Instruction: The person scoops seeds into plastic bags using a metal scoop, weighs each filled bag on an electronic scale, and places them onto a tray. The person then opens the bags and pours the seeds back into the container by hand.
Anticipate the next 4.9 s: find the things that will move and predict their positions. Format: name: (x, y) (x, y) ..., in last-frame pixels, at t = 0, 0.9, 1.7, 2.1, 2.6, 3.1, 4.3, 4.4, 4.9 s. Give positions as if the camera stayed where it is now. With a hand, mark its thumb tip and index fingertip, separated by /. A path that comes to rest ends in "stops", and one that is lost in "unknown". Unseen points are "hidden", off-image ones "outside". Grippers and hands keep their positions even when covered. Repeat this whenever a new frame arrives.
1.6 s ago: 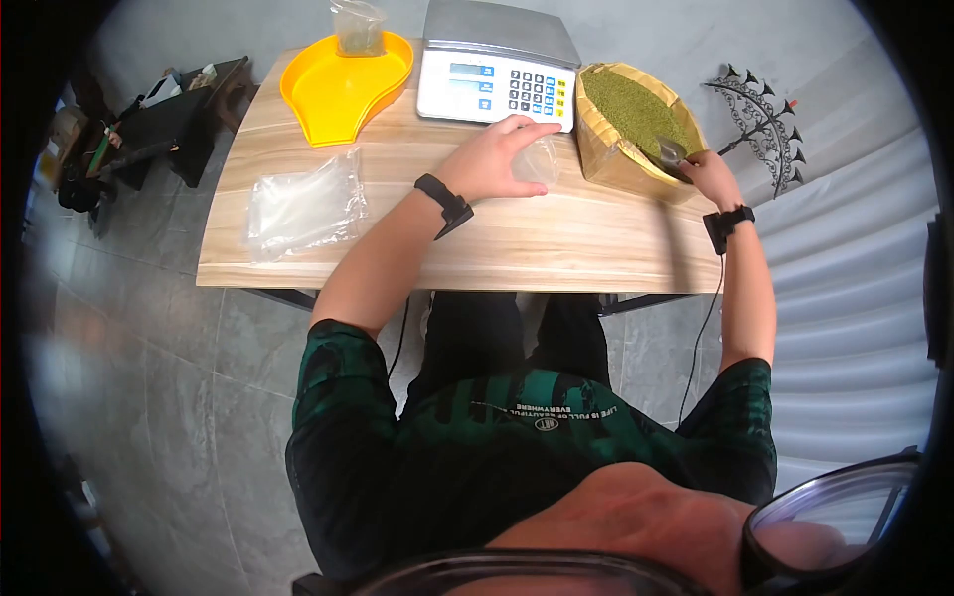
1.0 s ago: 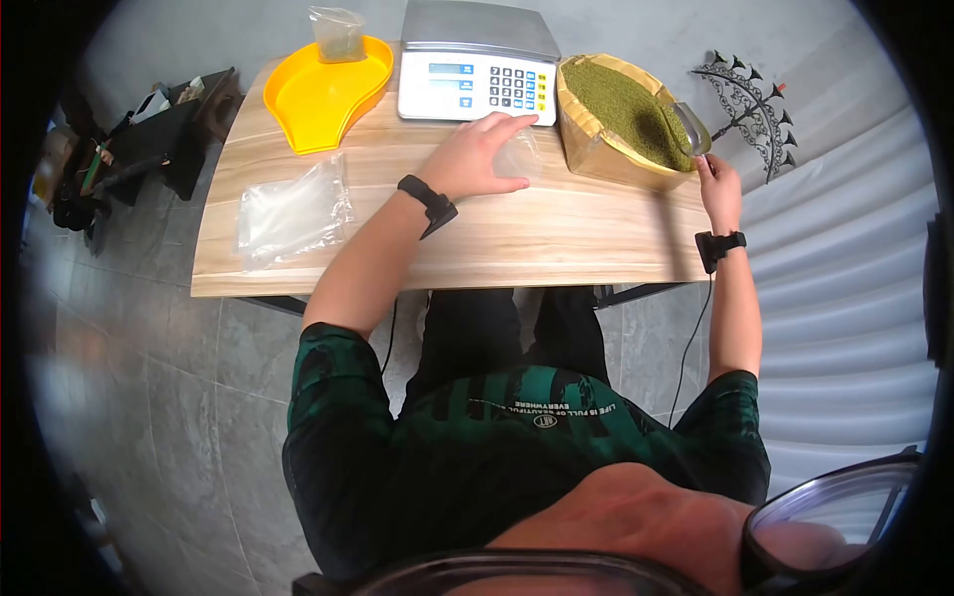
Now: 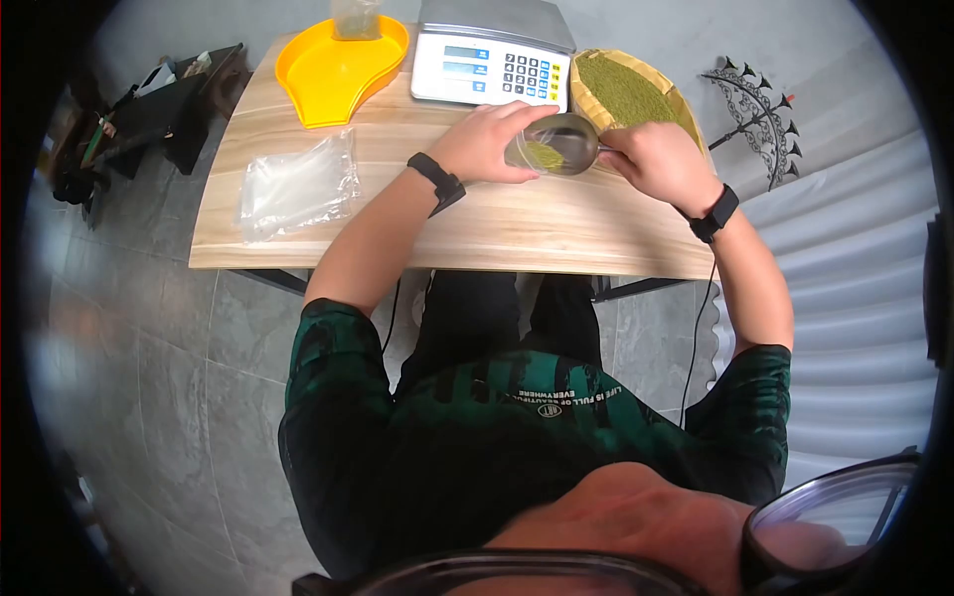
metal scoop: (562, 145) (659, 134) (681, 130) (632, 126) (560, 135) (665, 115) (680, 128) (680, 131) (639, 132)
clear plastic bag: (525, 152) (525, 137) stops
left hand: (534, 171)/(556, 111) (529, 160)/(546, 94) stops
right hand: (606, 155)/(617, 153) (671, 144)/(677, 148) (693, 156)/(695, 158) (654, 162)/(654, 158) (606, 148)/(610, 140) (696, 127)/(695, 123) (690, 156)/(692, 157) (691, 156)/(693, 158) (661, 169)/(658, 166)

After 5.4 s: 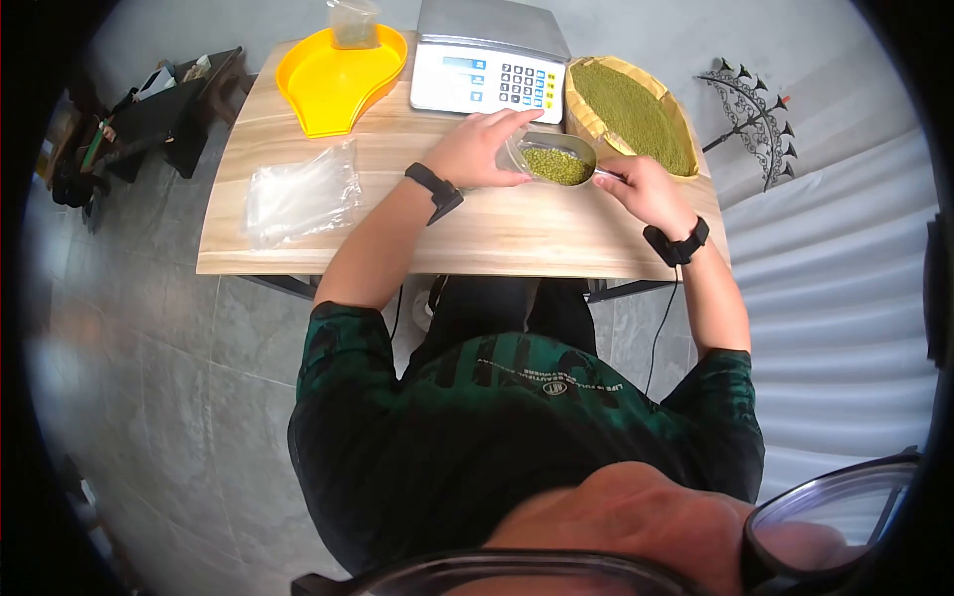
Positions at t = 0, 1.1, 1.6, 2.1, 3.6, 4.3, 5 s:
metal scoop: (560, 159) (645, 142) (673, 138) (671, 139) (654, 140) (660, 147) (660, 147)
clear plastic bag: (516, 152) (522, 153) (520, 150) (521, 148) (517, 147) (475, 155) (472, 108)
left hand: (523, 174)/(541, 112) (525, 176)/(541, 113) (523, 174)/(540, 108) (521, 172)/(537, 105) (519, 168)/(520, 135) (529, 123)/(520, 100) (502, 52)/(506, 44)
right hand: (599, 177)/(602, 177) (658, 148)/(664, 148) (678, 161)/(680, 165) (681, 170)/(680, 173) (674, 164)/(685, 157) (601, 149)/(611, 120) (555, 99)/(552, 103)

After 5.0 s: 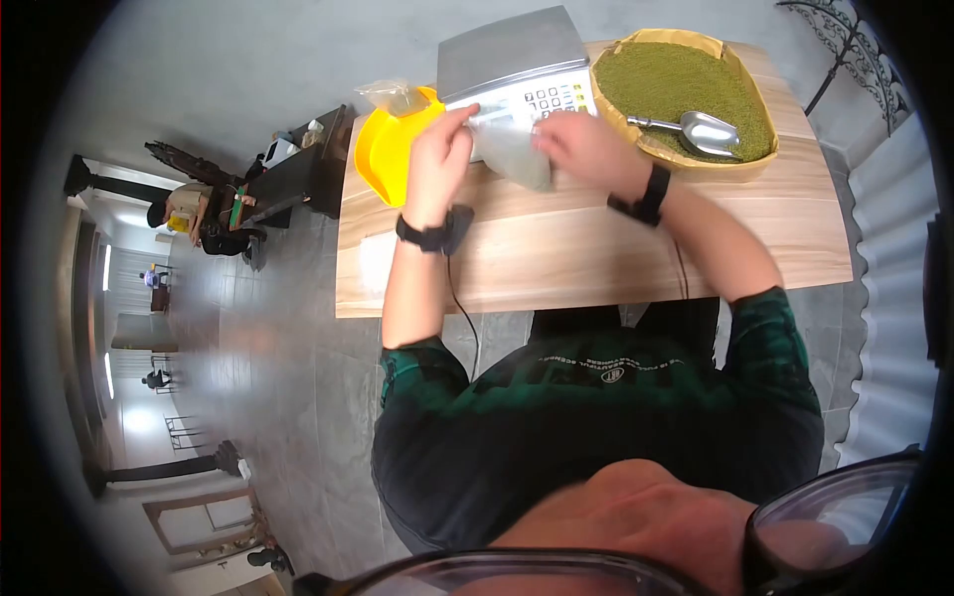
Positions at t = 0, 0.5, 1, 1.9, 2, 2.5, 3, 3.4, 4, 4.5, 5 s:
clear plastic bag: (511, 149) (495, 27) (498, 31) stops
left hand: (464, 125)/(474, 107) (437, 16)/(431, 16) (454, 23)/(447, 13) (570, 202)/(568, 213) (567, 198)/(567, 209) (547, 183)/(552, 198) (542, 180)/(548, 198) (546, 182)/(551, 199) (563, 187)/(568, 201) (577, 185)/(579, 197) (575, 191)/(577, 201)
right hand: (539, 143)/(545, 142) outside outside (625, 134)/(635, 131) (627, 133)/(636, 133) (632, 125)/(639, 125) (634, 130)/(642, 131) (630, 130)/(640, 132) (636, 134)/(640, 133) (639, 136)/(640, 133) (639, 135)/(635, 124)

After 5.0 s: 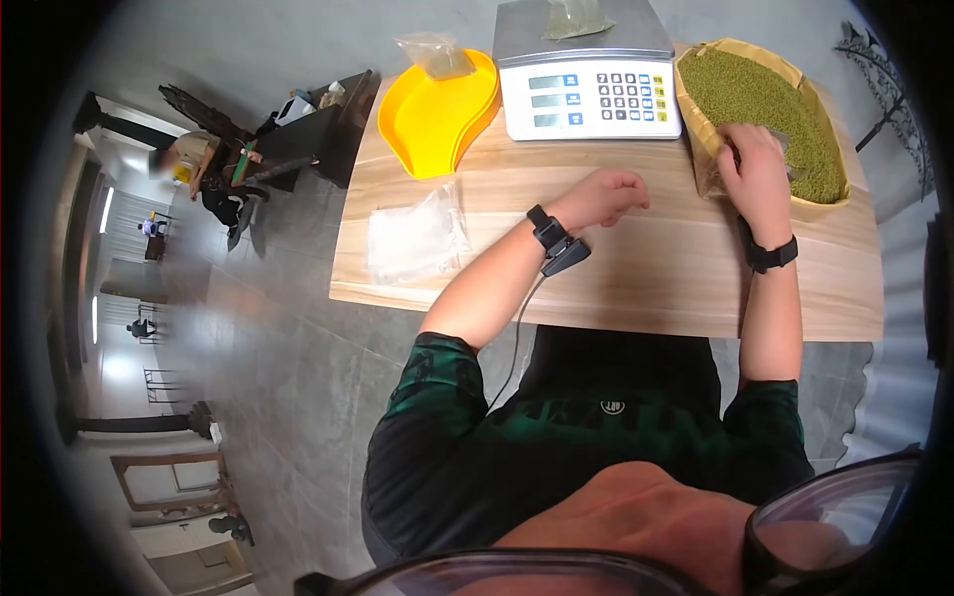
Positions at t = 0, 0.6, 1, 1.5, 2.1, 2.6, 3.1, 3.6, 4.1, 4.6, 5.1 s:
clear plastic bag: (575, 16) (575, 16) (575, 16) (556, 3) (422, 69) stops
clear plastic bag: hidden hidden hidden hidden (449, 223) (449, 223) (456, 226) (628, 171) (629, 189) (628, 195) (608, 195)
left hand: (643, 196)/(642, 208) (637, 188)/(640, 197) (553, 53)/(544, 42) outside (404, 49)/(401, 51) (394, 57)/(378, 44) (462, 215)/(439, 222) (645, 200)/(634, 174) (627, 248)/(653, 161) (635, 236)/(665, 166) (632, 216)/(632, 127)
right hand: (731, 147)/(726, 134) (634, 210)/(623, 201) (644, 173)/(648, 181) (641, 168)/(646, 184) (638, 165)/(640, 181) (637, 166)/(638, 182) (634, 166)/(637, 181) (640, 169)/(623, 170) (646, 197)/(632, 193) (634, 184)/(621, 179) (713, 154)/(729, 138)

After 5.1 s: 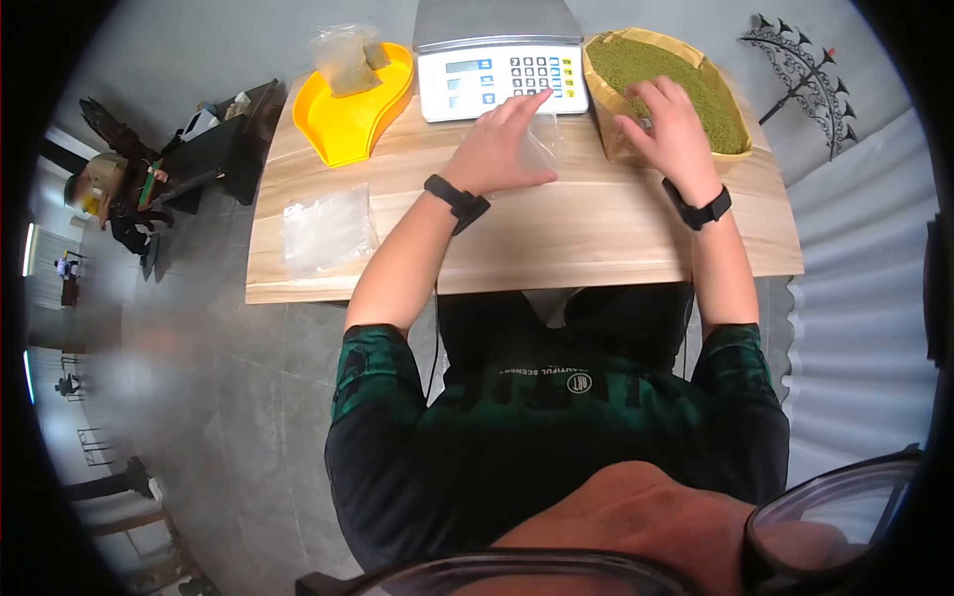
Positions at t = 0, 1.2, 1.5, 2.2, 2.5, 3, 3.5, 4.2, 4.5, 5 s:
metal scoop: (642, 109) (741, 129) (719, 122) (720, 98) (719, 93) (644, 111) (598, 157) (654, 113) (708, 125) (689, 115)
clear plastic bag: (537, 142) (527, 149) (528, 151) (532, 148) (527, 146) (529, 148) (529, 162) (526, 149) (521, 141) (519, 144)
left hand: (551, 174)/(550, 93) (546, 174)/(547, 99) (546, 179)/(550, 101) (550, 181)/(548, 97) (550, 177)/(536, 91) (549, 175)/(536, 96) (550, 188)/(553, 107) (546, 179)/(546, 101) (547, 164)/(531, 88) (546, 165)/(530, 89)
right hand: (625, 109)/(639, 95) (754, 138)/(761, 137) (722, 122)/(727, 120) (733, 134)/(728, 131) (731, 131)/(728, 126) (677, 160)/(670, 150) (639, 171)/(637, 157) (697, 135)/(696, 127) (730, 137)/(732, 132) (699, 128)/(704, 127)

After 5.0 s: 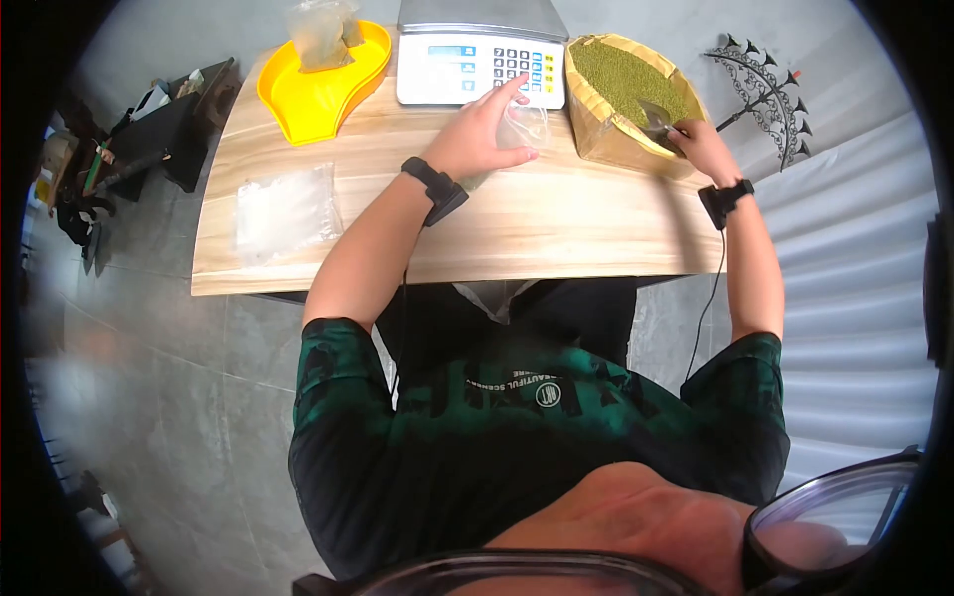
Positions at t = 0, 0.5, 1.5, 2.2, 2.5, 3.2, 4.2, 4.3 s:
metal scoop: (656, 121) (685, 123) (561, 131) (703, 146) (659, 121) (675, 126) (566, 132) (563, 124)
left hand: (533, 154)/(525, 79) (530, 153)/(527, 77) (530, 159)/(535, 80) (528, 155)/(524, 78) (529, 156)/(519, 78) (533, 159)/(528, 83) (532, 164)/(541, 91) (532, 162)/(539, 91)
right hand: (671, 133)/(674, 133) (699, 157)/(698, 154) (613, 145)/(612, 133) (731, 160)/(734, 161) (669, 130)/(670, 129) (692, 163)/(691, 158) (625, 140)/(620, 132) (623, 127)/(619, 119)

